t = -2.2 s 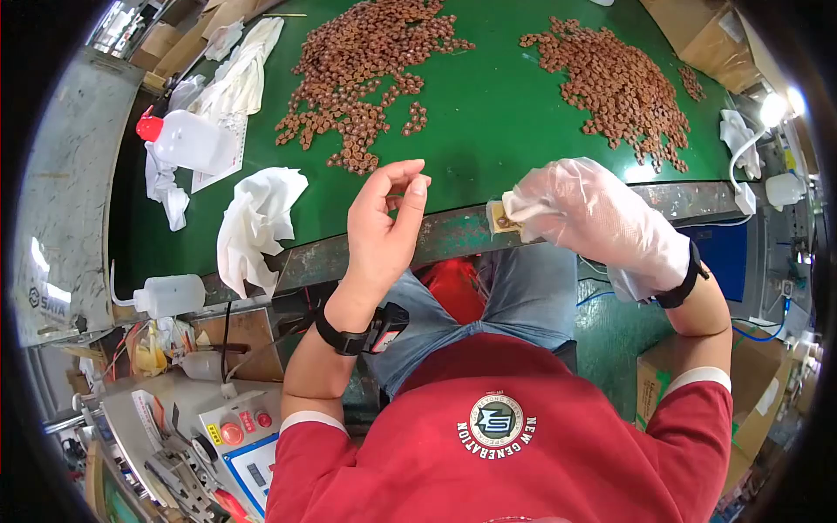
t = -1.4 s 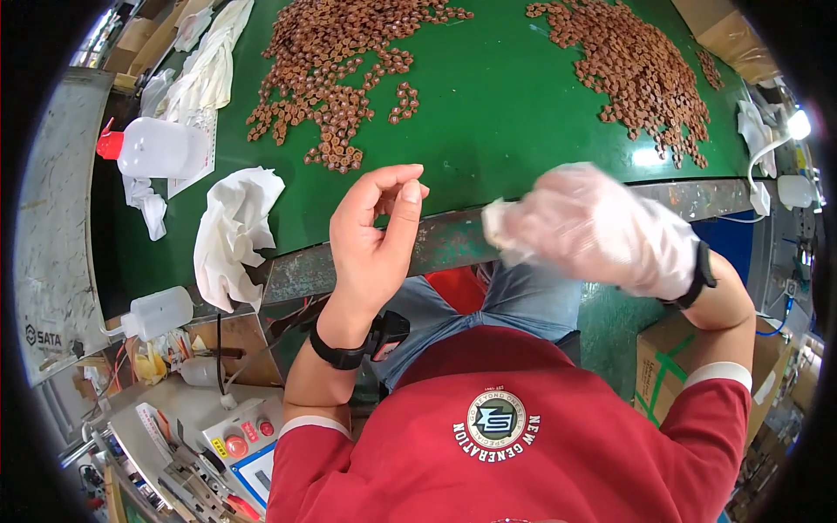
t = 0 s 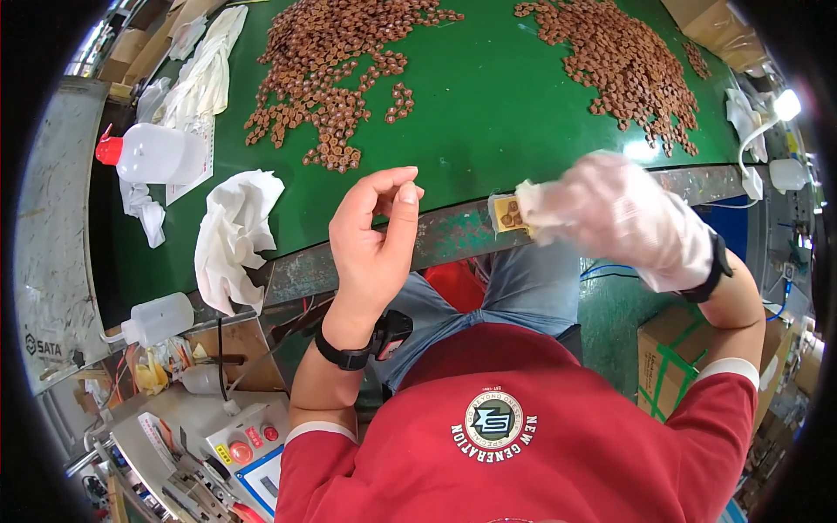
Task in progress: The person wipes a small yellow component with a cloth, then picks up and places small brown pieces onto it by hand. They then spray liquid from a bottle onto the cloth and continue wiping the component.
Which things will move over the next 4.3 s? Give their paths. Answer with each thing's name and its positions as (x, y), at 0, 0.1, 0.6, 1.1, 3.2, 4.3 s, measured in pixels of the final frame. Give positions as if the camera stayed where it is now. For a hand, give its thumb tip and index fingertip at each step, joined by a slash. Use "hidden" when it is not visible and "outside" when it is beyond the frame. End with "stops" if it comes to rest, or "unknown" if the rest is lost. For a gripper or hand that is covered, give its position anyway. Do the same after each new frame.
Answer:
small white wiping cloth: (532, 209) (505, 213) (490, 221) (496, 213) (579, 172) (534, 206)
right hand: (562, 221)/(537, 201) (530, 232)/(500, 215) (530, 237)/(501, 219) (521, 228)/(491, 210) (580, 202)/(575, 188) (549, 230)/(542, 213)

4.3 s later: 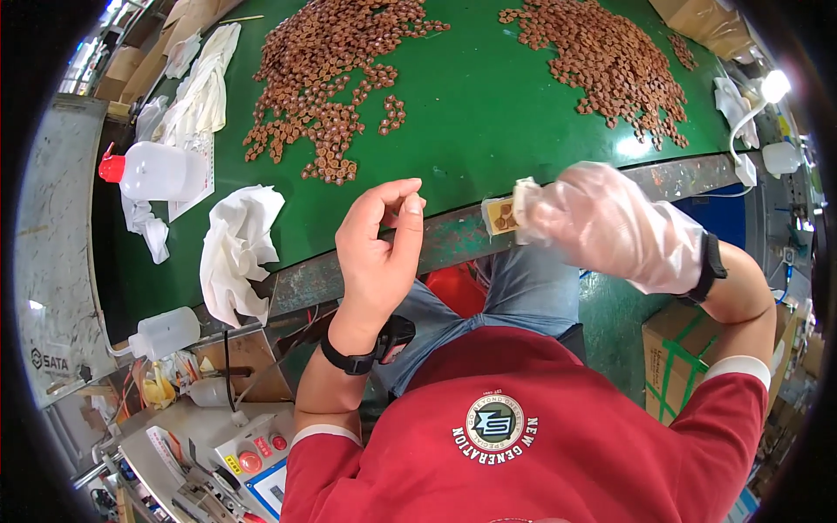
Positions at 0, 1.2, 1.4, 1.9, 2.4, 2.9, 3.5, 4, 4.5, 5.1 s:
small white wiping cloth: (527, 208) (631, 143) (664, 119) (671, 125) (670, 127) (664, 125) (666, 125) (665, 123) (665, 124) (643, 122)
bunch of brown buttons: (505, 217) (505, 217) (505, 217) (510, 218) (518, 204) hidden hidden hidden hidden hidden
bunch of brown buttons: (392, 114) (392, 114) (392, 114) (392, 114) (392, 114) (390, 109) (381, 145) (547, 210) (543, 210) (530, 211)
left hand: (415, 201)/(412, 185) (420, 206)/(418, 187) (483, 225)/(485, 188) (506, 235)/(504, 199) (516, 225)/(513, 205) (382, 126)/(391, 93) (367, 138)/(358, 122) (528, 197)/(508, 198) (506, 264)/(517, 211) (473, 282)/(500, 220)
right hand: (543, 231)/(535, 215) (624, 178)/(616, 155) (677, 134)/(667, 114) (691, 142)/(667, 120) (693, 141)/(666, 116) (686, 140)/(666, 114) (680, 142)/(667, 125) (688, 138)/(666, 113) (687, 142)/(668, 120) (665, 133)/(646, 118)

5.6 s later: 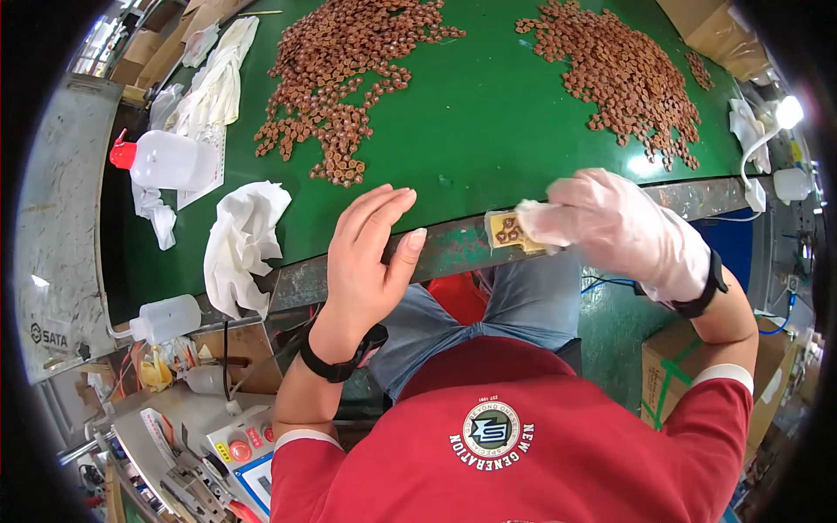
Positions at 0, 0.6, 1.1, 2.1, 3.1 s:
small white wiping cloth: (538, 222) (536, 221) (568, 207) (527, 232) (491, 232)
right hand: (565, 230)/(532, 217) (557, 238)/(527, 217) (585, 236)/(561, 218) (559, 247)/(526, 226) (524, 242)/(484, 226)

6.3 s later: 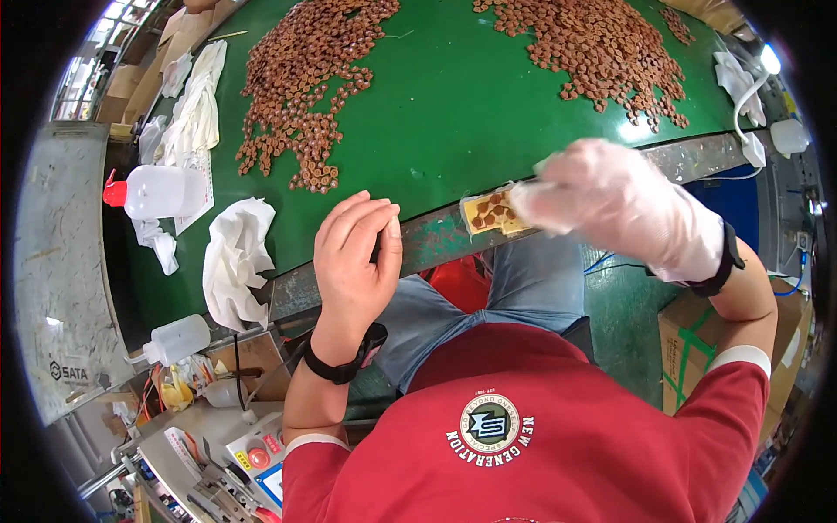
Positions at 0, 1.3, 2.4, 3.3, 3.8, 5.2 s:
small white wiping cloth: (531, 207) (582, 156) (668, 106) (666, 103) (665, 99) (624, 114)
bunch of brown buttons: (315, 178) (315, 178) (315, 178) (325, 180) (419, 159) (497, 212)
right hand: (560, 214)/(544, 204) (599, 187)/(586, 166) (675, 120)/(661, 93) (678, 111)/(657, 78) (677, 108)/(659, 77) (631, 133)/(622, 104)

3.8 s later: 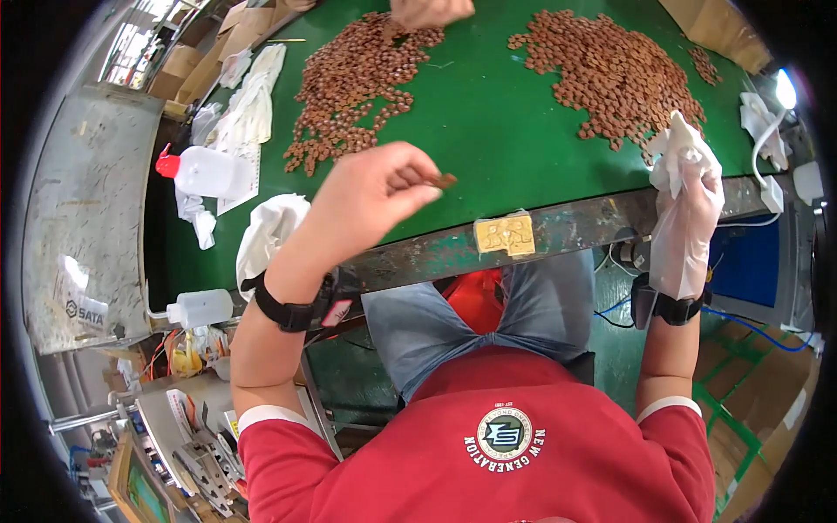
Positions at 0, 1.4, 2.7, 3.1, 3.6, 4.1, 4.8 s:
small white wiping cloth: (681, 141) (637, 154) (479, 240) (559, 226) (535, 238) (685, 148) (679, 157)
bunch of brown buttons: (443, 180) (504, 234) (504, 234) (504, 234) (504, 234) (510, 232) hidden
left hand: (429, 196)/(434, 181) (452, 267)/(459, 225) (419, 232)/(417, 205) (418, 230)/(417, 204) (433, 237)/(432, 208) (501, 243)/(500, 215) (567, 111)/(566, 85)
right hand: (691, 150)/(678, 119) (641, 172)/(635, 144) (504, 249)/(473, 234) (573, 242)/(542, 216) (561, 250)/(531, 233) (681, 165)/(677, 136) (684, 173)/(684, 144)

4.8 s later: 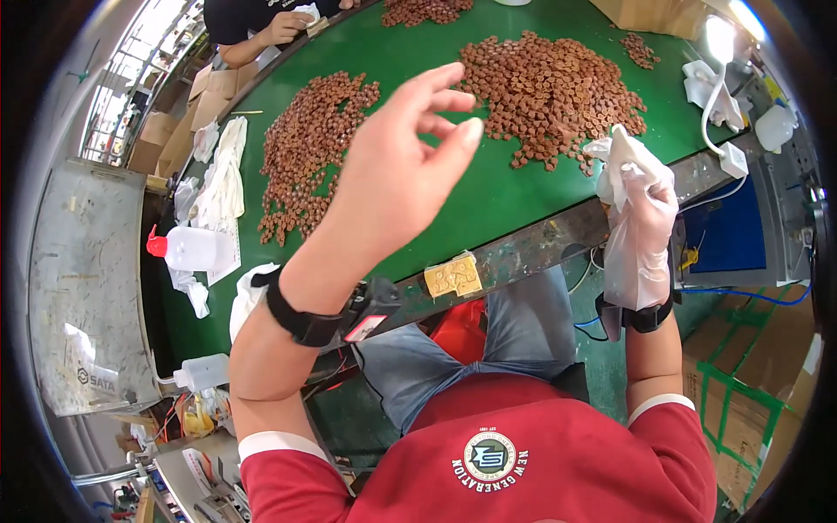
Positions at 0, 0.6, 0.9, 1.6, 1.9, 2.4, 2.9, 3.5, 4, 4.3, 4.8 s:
small white wiping cloth: (621, 154) (634, 144) (634, 148) (631, 147) (630, 147) (628, 152) (630, 148) (439, 288) (433, 287) (468, 277) (464, 284)
bunch of brown buttons: (322, 248) (326, 248) (330, 254) (447, 276) (465, 266) (468, 266) (468, 268) (453, 272) (440, 276) (432, 278) (432, 278)
left hand: (478, 150)/(477, 123) (323, 258)/(326, 236) (328, 263)/(331, 246) (442, 270)/(434, 267) (449, 269)/(437, 260) (457, 315)/(468, 271) (448, 322)/(460, 277) (397, 297)/(390, 271) (394, 295)/(389, 276) (396, 300)/(393, 284) (395, 298)/(392, 287)
right hand: (628, 170)/(626, 139) (642, 157)/(632, 130) (640, 160)/(631, 132) (636, 164)/(630, 137) (638, 164)/(636, 138) (633, 170)/(632, 142) (636, 162)/(629, 138) (475, 281)/(442, 281) (462, 293)/(438, 287) (492, 283)/(468, 273) (488, 291)/(452, 280)

